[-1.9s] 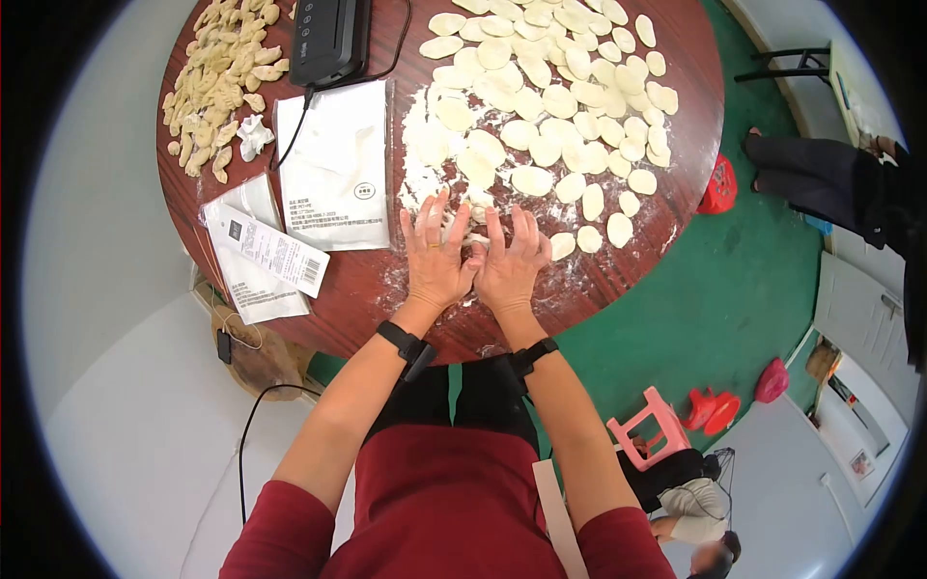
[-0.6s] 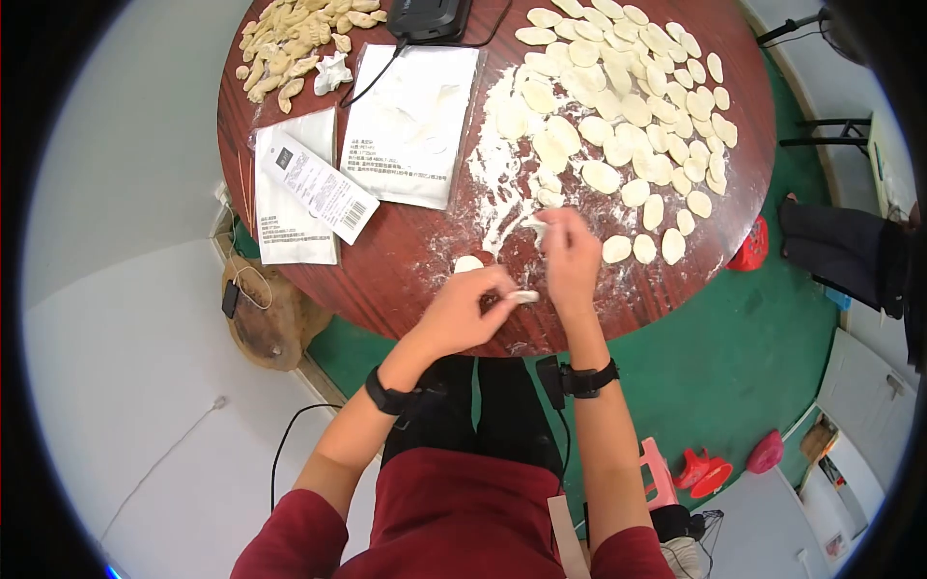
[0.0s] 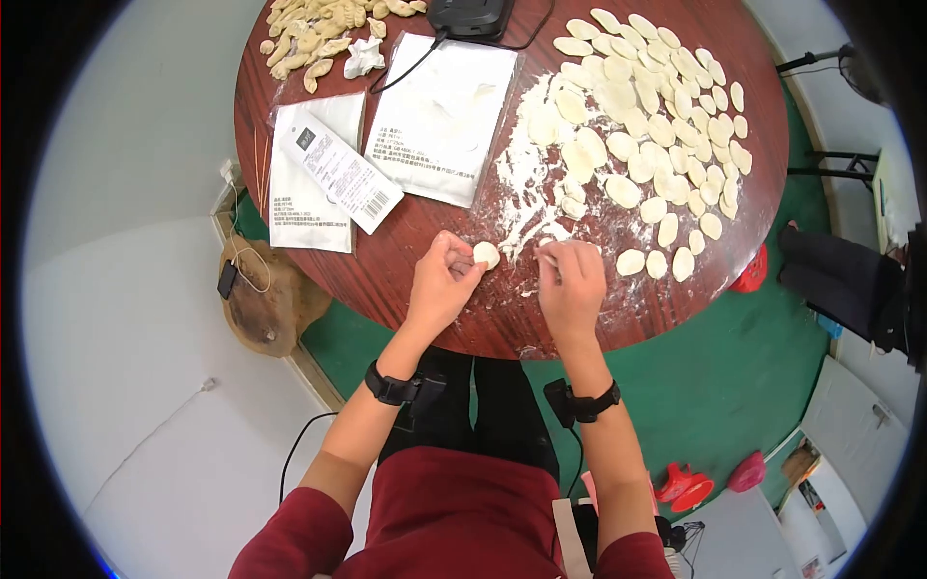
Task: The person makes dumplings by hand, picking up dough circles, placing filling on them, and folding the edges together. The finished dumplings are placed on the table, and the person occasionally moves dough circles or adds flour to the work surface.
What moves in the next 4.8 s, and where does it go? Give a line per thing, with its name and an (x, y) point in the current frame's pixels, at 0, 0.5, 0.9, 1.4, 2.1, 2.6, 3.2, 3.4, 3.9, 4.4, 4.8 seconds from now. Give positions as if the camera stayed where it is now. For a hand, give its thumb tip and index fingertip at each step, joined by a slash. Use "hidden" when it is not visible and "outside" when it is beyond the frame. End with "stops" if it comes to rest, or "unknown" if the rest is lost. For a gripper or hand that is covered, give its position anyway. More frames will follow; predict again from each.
small round dough wrapper: (485, 255) (497, 259) (492, 259) (494, 256) (484, 260) (485, 260) (487, 260) (487, 260) (488, 263) (531, 226) (531, 226)
flat dough wrapper: (550, 262) (536, 260) hidden hidden hidden (527, 258) (528, 276) (530, 278) (534, 282) (537, 286) (545, 297)
left hand: (484, 264)/(468, 255) (495, 268)/(476, 257) (487, 266)/(465, 255) (486, 265)/(475, 248) (477, 264)/(466, 258) (527, 267)/(530, 262) (497, 286)/(514, 273) (480, 270)/(483, 255) (489, 271)/(486, 249) (530, 224)/(522, 220) (510, 227)/(493, 224)
right hand: (540, 254)/(548, 253) (561, 215)/(568, 204) (482, 222)/(489, 176) (484, 214)/(492, 165) (486, 238)/(477, 213) (577, 195)/(566, 181) (534, 214)/(536, 195) (492, 237)/(494, 206) (517, 219)/(533, 188) (540, 265)/(549, 268) (542, 172)/(547, 160)

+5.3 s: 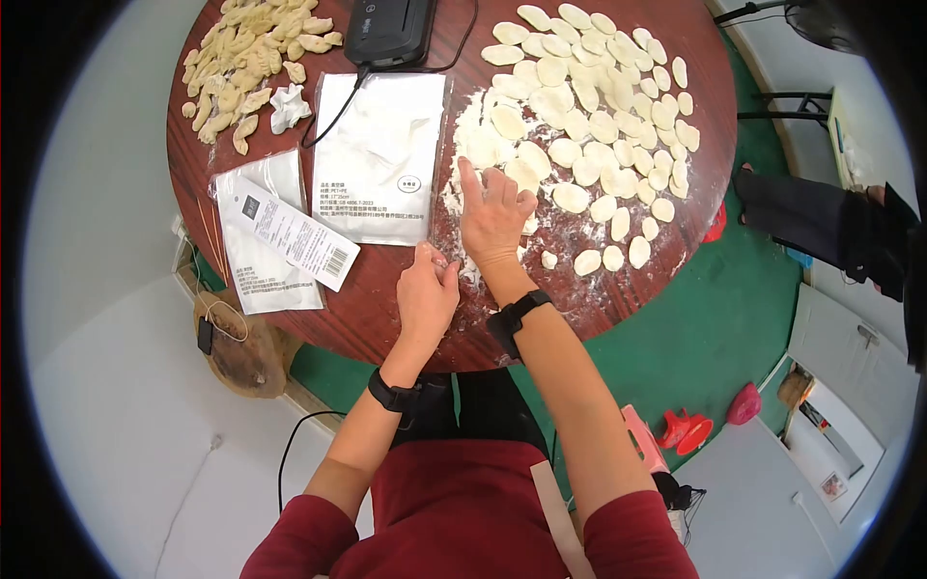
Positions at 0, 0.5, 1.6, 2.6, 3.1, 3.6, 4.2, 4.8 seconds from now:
small round dough wrapper: (486, 251) (486, 251) (491, 259) (565, 245) stops
flat dough wrapper: (512, 310) (512, 310) (512, 310) (523, 323) (518, 318) (539, 218) stops
tiny dough lump: (549, 259) (549, 259) (539, 289) (540, 304) (536, 300) (530, 295) (553, 287) hidden
pale dough piece: hidden hidden (528, 227) (528, 227) (517, 229) (514, 282) (540, 274) (514, 251)
left hand: (456, 264)/(439, 261) (479, 254)/(470, 238) (492, 264)/(485, 246) (514, 324)/(513, 314) (511, 324)/(511, 312) (529, 227)/(521, 214) (497, 274)/(495, 263) (484, 276)/(472, 265)
right hand: (475, 194)/(462, 162) (520, 188)/(517, 171) (549, 296)/(553, 285) (531, 309)/(541, 294) (515, 228)/(527, 205) (523, 296)/(530, 272) (541, 286)/(551, 273) (516, 263)/(521, 247)

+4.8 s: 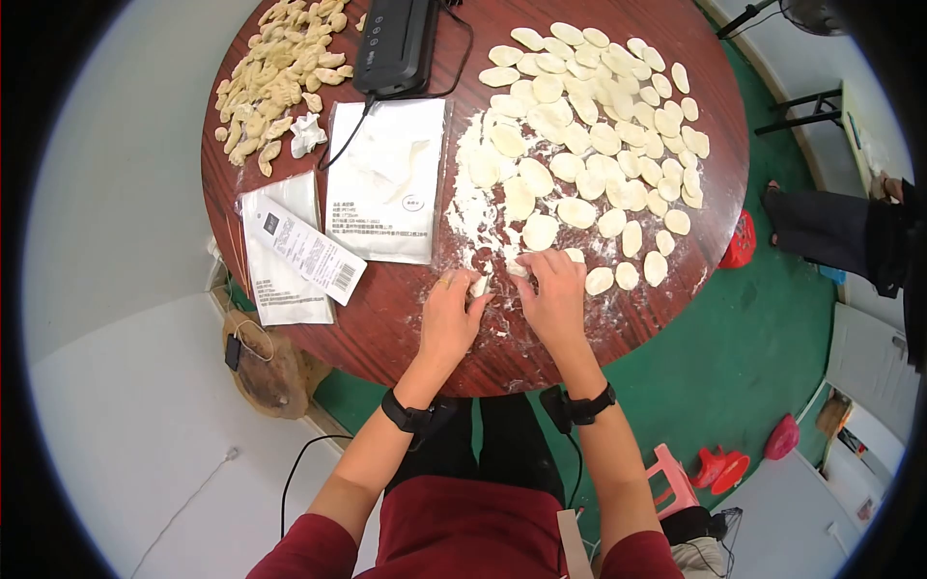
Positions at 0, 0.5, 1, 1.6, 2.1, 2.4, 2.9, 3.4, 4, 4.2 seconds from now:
pale dough piece: (478, 287) (470, 309) (461, 316) (477, 308) (477, 314) (472, 313) hidden hidden hidden hidden
pale dough piece: (517, 268) (529, 322) (528, 322) (537, 316) (530, 318) (523, 321) hidden hidden hidden hidden
left hand: (487, 293)/(475, 282) (479, 317)/(468, 305) (468, 322)/(460, 306) (469, 306)/(462, 301) (479, 322)/(475, 305) (478, 322)/(469, 307) (481, 263)/(472, 237) (486, 262)/(478, 227) (493, 267)/(482, 224) (494, 266)/(485, 224)
right hand: (520, 279)/(523, 262) (538, 332)/(527, 313) (567, 308)/(574, 290) (539, 325)/(538, 304) (529, 328)/(533, 310) (526, 329)/(528, 315) (513, 258)/(518, 239) (500, 269)/(512, 240) (495, 271)/(507, 236) (498, 269)/(511, 233)

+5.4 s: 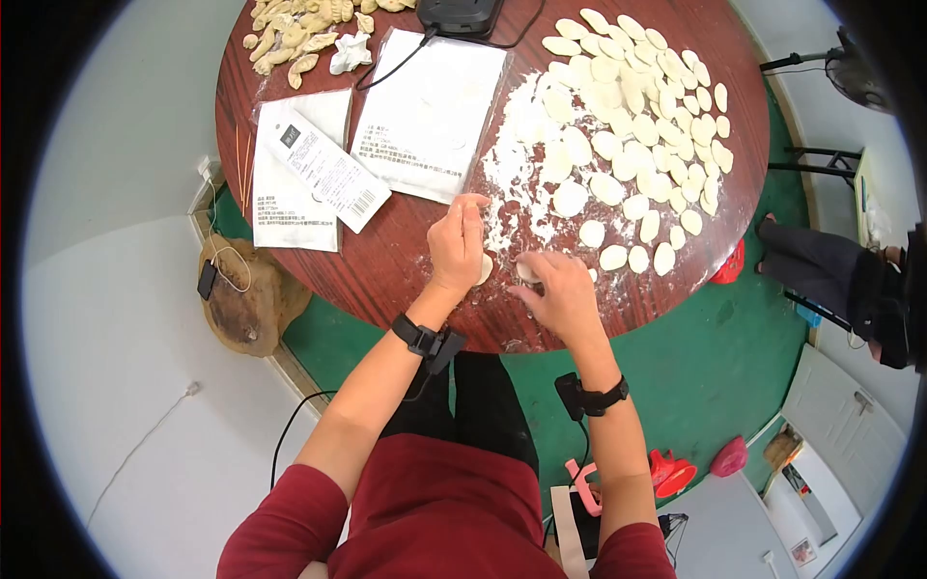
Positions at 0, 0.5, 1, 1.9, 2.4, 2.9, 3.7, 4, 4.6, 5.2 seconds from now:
pale dough piece: (482, 268) (482, 268) (482, 268) (485, 264) (492, 238) (488, 248) (491, 240) (492, 243) (504, 247) (518, 252)
pale dough piece: (526, 271) hidden hidden (527, 261) (529, 282) hidden hidden hidden (554, 260) (520, 228)
left hand: (469, 203)/(484, 200) (490, 222)/(495, 206) (475, 232)/(488, 209) (483, 258)/(473, 245) (486, 242)/(476, 222) (480, 250)/(469, 230) (478, 243)/(473, 222) (481, 246)/(477, 225) (551, 254)/(547, 247) (516, 224)/(513, 227)
right hand: (530, 268)/(539, 260) (513, 214)/(524, 191) (506, 213)/(530, 180) (534, 251)/(544, 245) (539, 273)/(550, 281) (516, 227)/(540, 199) (510, 229)/(537, 200) (550, 230)/(569, 210) (636, 216)/(595, 190) (541, 214)/(528, 222)

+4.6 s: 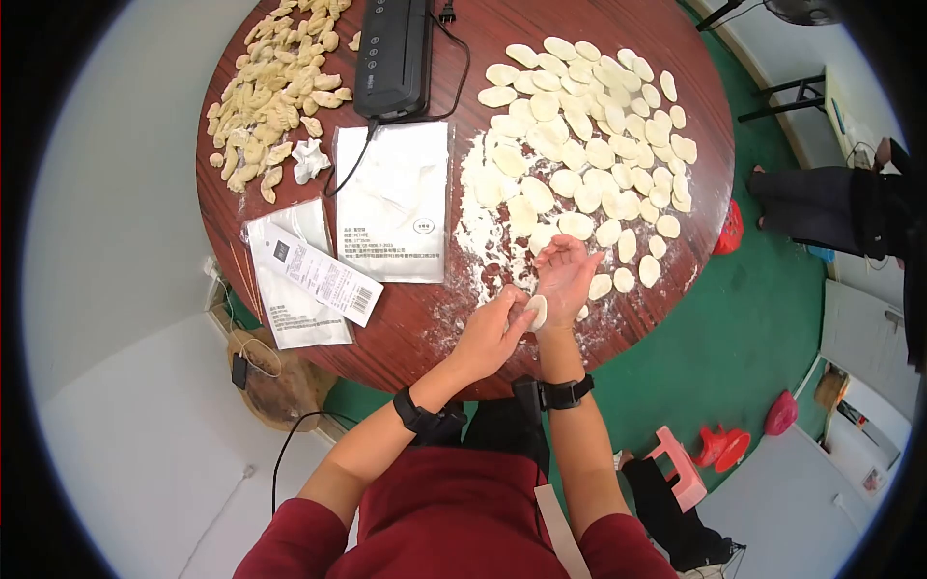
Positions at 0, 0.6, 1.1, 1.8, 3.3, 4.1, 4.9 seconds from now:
pale dough piece: (488, 317) (497, 323) (497, 323) (497, 323) (497, 323) (481, 297) (509, 310)
pale dough piece: (537, 311) (502, 287) (503, 288) (455, 288) (497, 230) stops
left hand: (531, 311)/(527, 304) (496, 288)/(494, 291) (498, 282)/(495, 288) (450, 283)/(449, 287) (483, 330)/(479, 318) (458, 301)/(456, 297) (500, 325)/(496, 311)
right hand: (604, 251)/(559, 237) (516, 272)/(508, 281) (514, 272)/(510, 277) (473, 244)/(482, 225) (528, 300)/(540, 290) (480, 278)/(497, 246) (580, 268)/(574, 254)

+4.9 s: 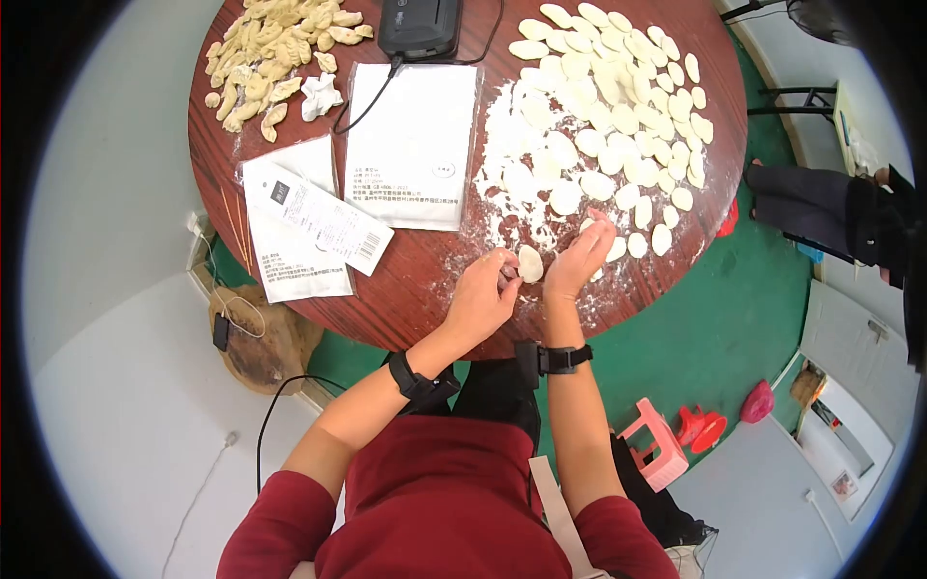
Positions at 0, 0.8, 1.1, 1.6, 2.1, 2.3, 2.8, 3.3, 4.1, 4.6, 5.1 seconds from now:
tiny dough lump: (597, 274) (597, 274) (597, 274) (597, 274) (597, 274) (597, 274) (597, 274) (580, 265) (551, 251) (549, 269) hidden
pale dough piece: (530, 263) (522, 280) (521, 279) (519, 276) (518, 274) (524, 274) (524, 277) (525, 281) (511, 228) stops
left hand: (518, 279)/(515, 265) (479, 269)/(475, 265) (480, 272)/(476, 267) (489, 276)/(486, 269) (499, 274)/(491, 268) (499, 276)/(492, 269) (478, 275)/(472, 267) (512, 273)/(513, 263) (497, 224)/(497, 207) (467, 247)/(462, 224) (456, 236)/(451, 214)
right hand: (603, 228)/(595, 213) (531, 270)/(541, 263) (504, 221)/(514, 195) (504, 221)/(525, 191) (573, 209)/(569, 197) (561, 220)/(559, 213) (484, 248)/(486, 222) (590, 237)/(595, 232) (546, 259)/(558, 244) (541, 277)/(553, 264) (553, 222)/(569, 200)

